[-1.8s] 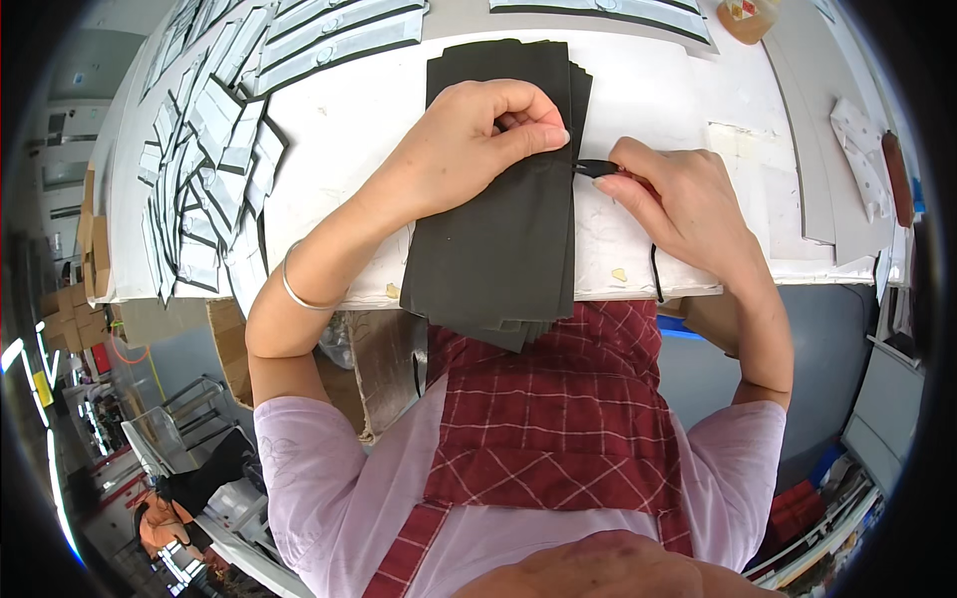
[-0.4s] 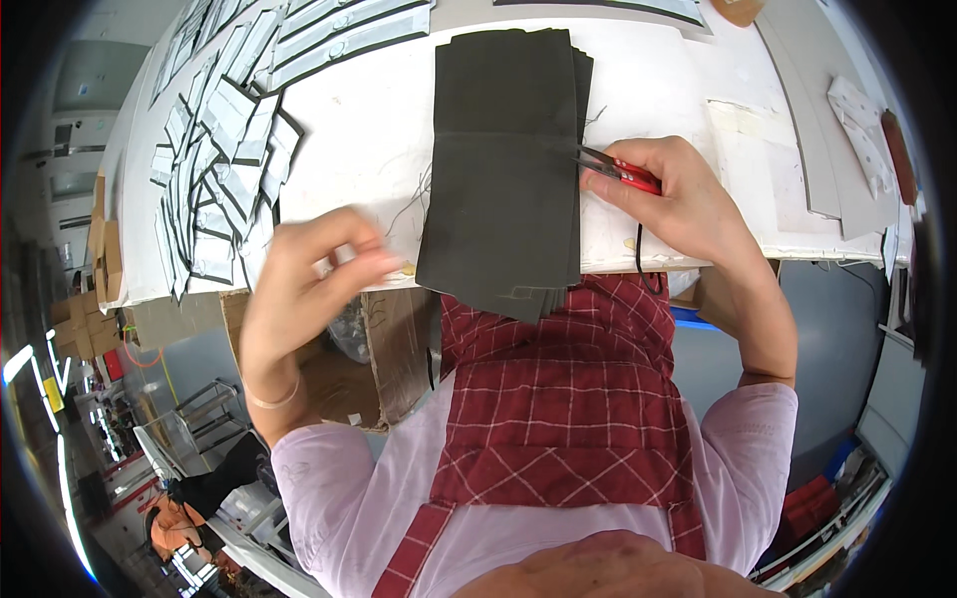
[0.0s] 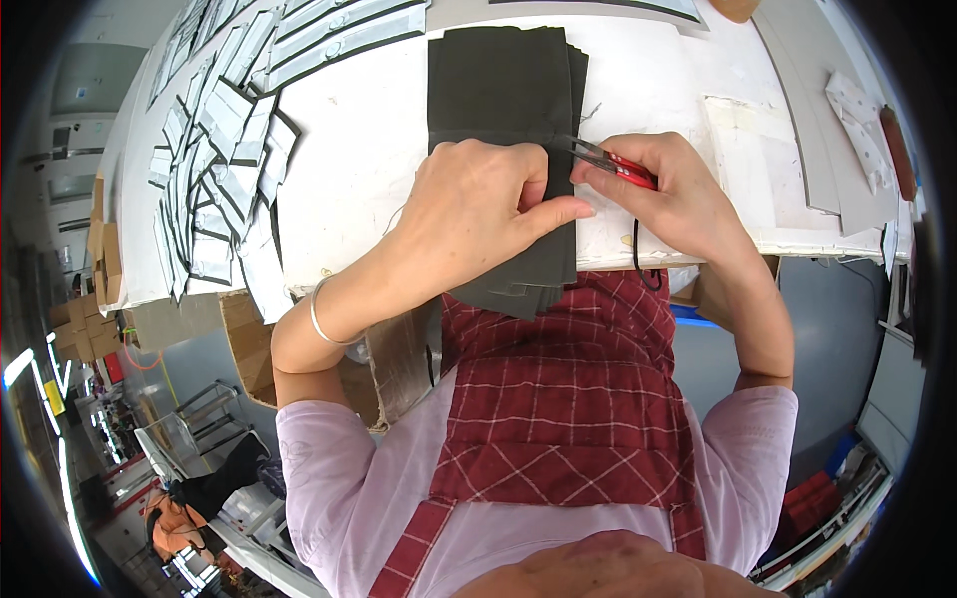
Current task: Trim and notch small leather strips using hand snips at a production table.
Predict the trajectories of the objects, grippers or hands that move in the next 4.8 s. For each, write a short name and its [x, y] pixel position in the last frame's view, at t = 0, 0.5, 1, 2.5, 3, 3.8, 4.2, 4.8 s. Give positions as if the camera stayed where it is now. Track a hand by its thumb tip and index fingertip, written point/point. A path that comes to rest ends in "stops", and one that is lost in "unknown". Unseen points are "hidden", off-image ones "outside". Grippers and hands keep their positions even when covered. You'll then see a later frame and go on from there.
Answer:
red-handled thread snips: [615, 163] [613, 157] [630, 145] [569, 306] [562, 307] [548, 309] stops
black leather piece with white backing: [499, 147] [492, 142] [488, 135] [542, 195] stops
left hand: [572, 209]/[518, 202] [575, 214]/[515, 204] [527, 165]/[506, 183] [480, 173]/[472, 166] [498, 223]/[496, 192] [484, 203]/[477, 192] [482, 209]/[489, 194] [484, 194]/[484, 184]
right hand: [594, 178]/[594, 180] [587, 173]/[592, 187] [593, 161]/[604, 166] [538, 287]/[568, 262] [534, 279]/[589, 266] [532, 275]/[594, 275] stops

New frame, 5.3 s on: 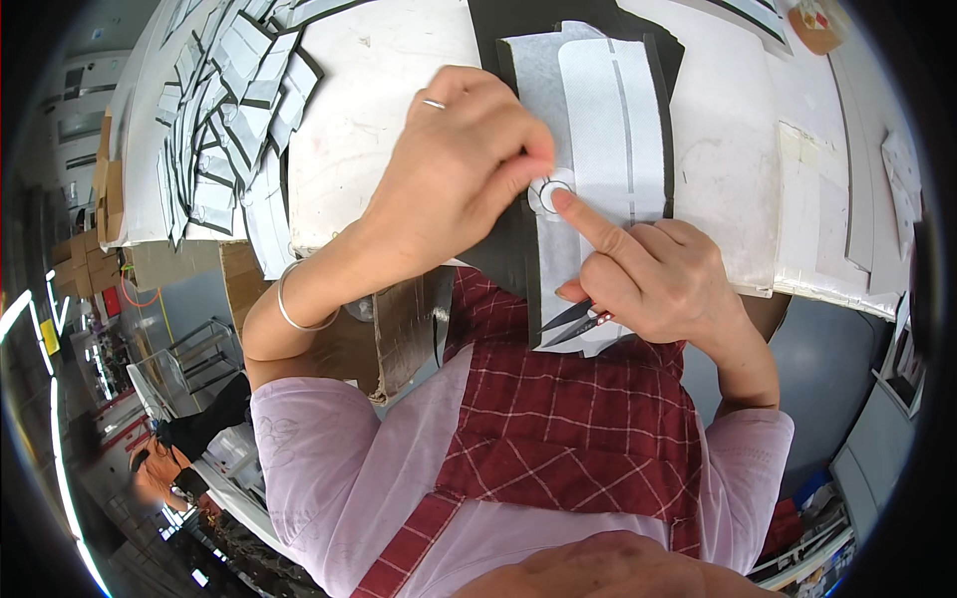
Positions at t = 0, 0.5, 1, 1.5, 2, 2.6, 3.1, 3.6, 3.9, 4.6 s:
red-handled thread snips: [588, 315] [590, 315] [596, 312] [629, 166] [591, 119] [594, 116] [747, 135] [782, 109] [789, 78] [768, 131]
black leather piece with white backing: [592, 184] [593, 185] [592, 184] [591, 189] [589, 186] [585, 188] [594, 169] [438, 92] [297, 36] [266, 55]
left hand: [531, 168]/[536, 148] [474, 166]/[464, 153] [503, 191]/[501, 165] [496, 172]/[504, 153] [514, 161]/[513, 149] [492, 165]/[488, 150] [359, 240]/[346, 223] [424, 62]/[445, 80] [250, 42]/[255, 60] [574, 80]/[590, 57]
right hand: [564, 277]/[629, 280] [570, 272]/[641, 288] [576, 271]/[643, 285] [601, 208]/[633, 161] [564, 148]/[635, 119] [562, 155]/[630, 117] [663, 156]/[720, 144] [683, 78]/[748, 105] [728, 68]/[767, 94] [750, 136]/[739, 130]

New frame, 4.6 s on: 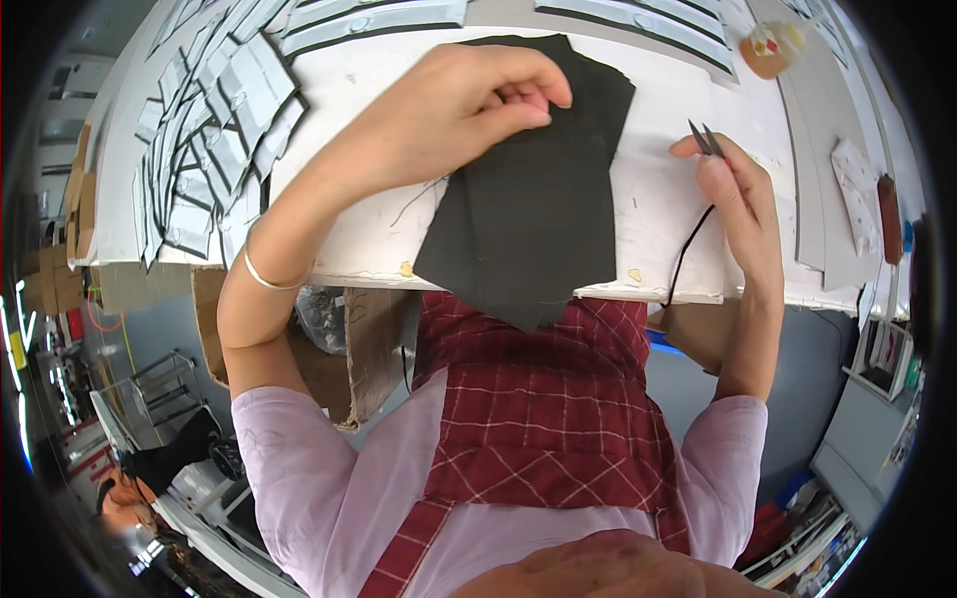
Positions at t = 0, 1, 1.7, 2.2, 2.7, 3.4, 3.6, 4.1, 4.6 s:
red-handled thread snips: [713, 157] [632, 146] [675, 198] [647, 241] [588, 254] [572, 193] [569, 192] [725, 212] [553, 286]
black leather piece with white backing: [535, 172] [539, 173] [537, 159] [537, 159] [475, 185] [465, 189] [420, 174] [526, 200] [521, 196]
left hand: [540, 121]/[554, 100] [577, 116]/[564, 121] [426, 184]/[419, 169] [455, 181]/[436, 214] [536, 175]/[470, 196] [497, 154]/[458, 187] [459, 158]/[465, 126] [479, 246]/[462, 274] [477, 186]/[466, 174]
right hand: [696, 164]/[687, 159] [611, 150]/[641, 157] [628, 214]/[652, 201] [588, 240]/[615, 230] [560, 249]/[564, 241] [522, 222]/[569, 204] [521, 219]/[568, 199] [662, 182]/[696, 209] [552, 262]/[582, 262]

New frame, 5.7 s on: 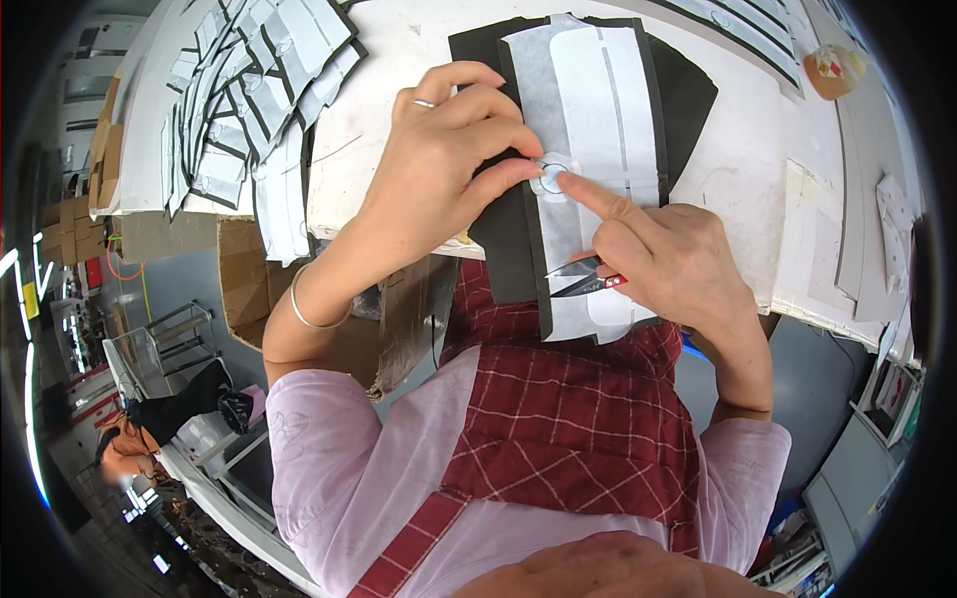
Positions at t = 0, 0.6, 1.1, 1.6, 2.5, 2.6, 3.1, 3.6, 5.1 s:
red-handled thread snips: [598, 274] [593, 277] [590, 280] [589, 282] [587, 282] [587, 283] [589, 286] [629, 170] [627, 86]
left hand: [525, 170]/[526, 147] [521, 151]/[514, 136] [528, 161]/[532, 151] [526, 161]/[530, 151] [527, 161]/[535, 149] [525, 156]/[530, 140] [529, 160]/[531, 147] [549, 211]/[544, 117] [556, 197]/[552, 122]
right hand: [601, 250]/[625, 248] [594, 250]/[640, 259] [589, 254]/[639, 262] [589, 253]/[636, 263] [587, 252]/[637, 262] [586, 252]/[637, 263] [581, 255]/[638, 262] [596, 202]/[646, 169] [617, 93]/[624, 129]

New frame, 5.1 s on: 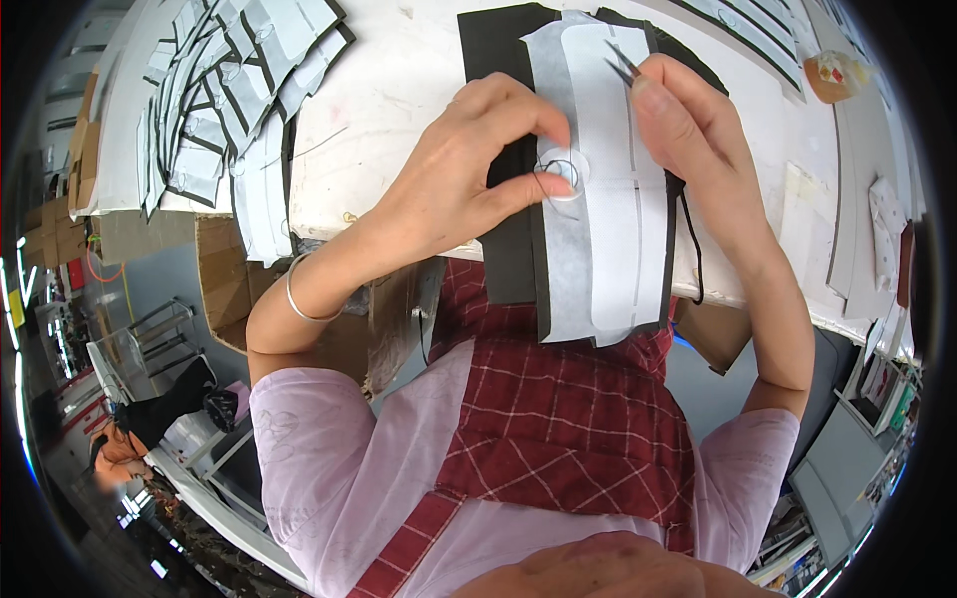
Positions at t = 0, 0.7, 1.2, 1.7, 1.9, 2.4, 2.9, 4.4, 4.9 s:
red-handled thread snips: [639, 84] [631, 89] [613, 119] [606, 115] [600, 108] [602, 107] [633, 133] [675, 206] [739, 203]
black leather piece with white backing: [601, 178] [598, 174] [599, 173] [595, 170] [596, 170] [595, 171] [583, 169] [583, 171] [587, 88]
left hand: [554, 192]/[553, 115] [521, 175]/[517, 143] [518, 156]/[520, 135] [528, 137]/[516, 123] [526, 133]/[516, 122] [523, 127]/[515, 122] [294, 254]/[283, 222] [442, 89]/[467, 55] [511, 62]/[487, 74]
right hand: [629, 91]/[630, 126] [623, 94]/[628, 133] [586, 141]/[626, 121] [582, 138]/[645, 123] [576, 130]/[636, 114] [565, 133]/[627, 115] [612, 154]/[641, 134] [619, 234]/[673, 206] [691, 210]/[718, 215]

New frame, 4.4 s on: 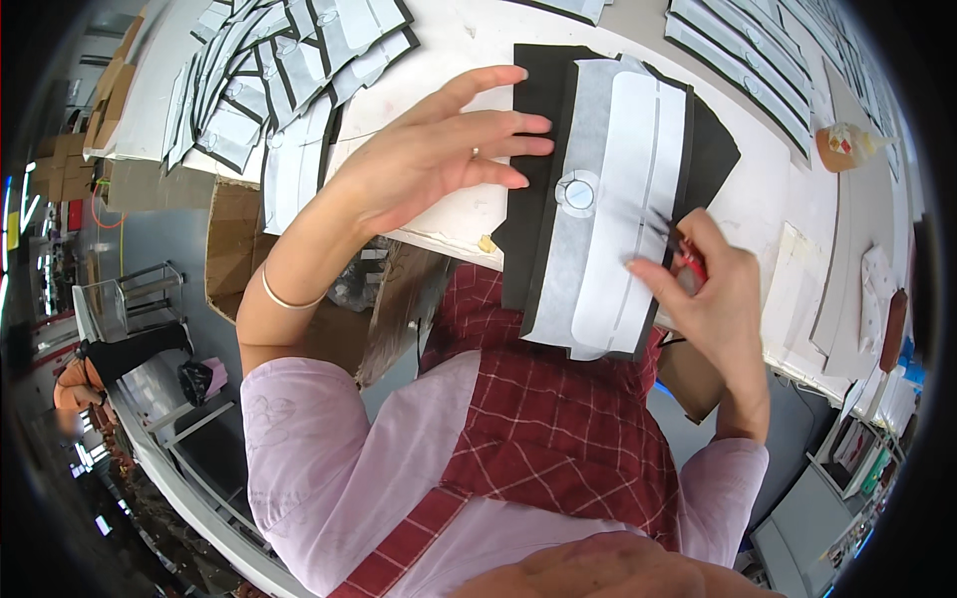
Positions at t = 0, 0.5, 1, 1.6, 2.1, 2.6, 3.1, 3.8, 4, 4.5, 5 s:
red-handled thread snips: [682, 248] [739, 252] [762, 244] [762, 217] [692, 184] [675, 178] [681, 182] [695, 294] [685, 300] [644, 268] [680, 195]
black leather piece with white backing: [615, 203] [658, 137] outside outside stops
black leather piece with white backing: hidden hidden [578, 181] [578, 181] [576, 186] [591, 187] [600, 196] [598, 194] [598, 194] [594, 189] [581, 182]
left hand: [505, 109]/[524, 83] [579, 101]/[554, 106] outside [597, 126]/[613, 114] [614, 146]/[615, 135] [630, 151]/[617, 140] [636, 156]/[622, 153] [445, 164]/[436, 167] [325, 200]/[314, 209] [659, 194]/[584, 187] [633, 125]/[601, 145]
right hand: [629, 267]/[680, 249] [696, 253]/[719, 262] [735, 235]/[734, 251] [740, 216]/[748, 212] [668, 198]/[702, 194] [656, 186]/[690, 186] [666, 194]/[692, 190] [660, 298]/[688, 284] [649, 305]/[669, 295] [622, 248]/[636, 232] [653, 201]/[662, 219]

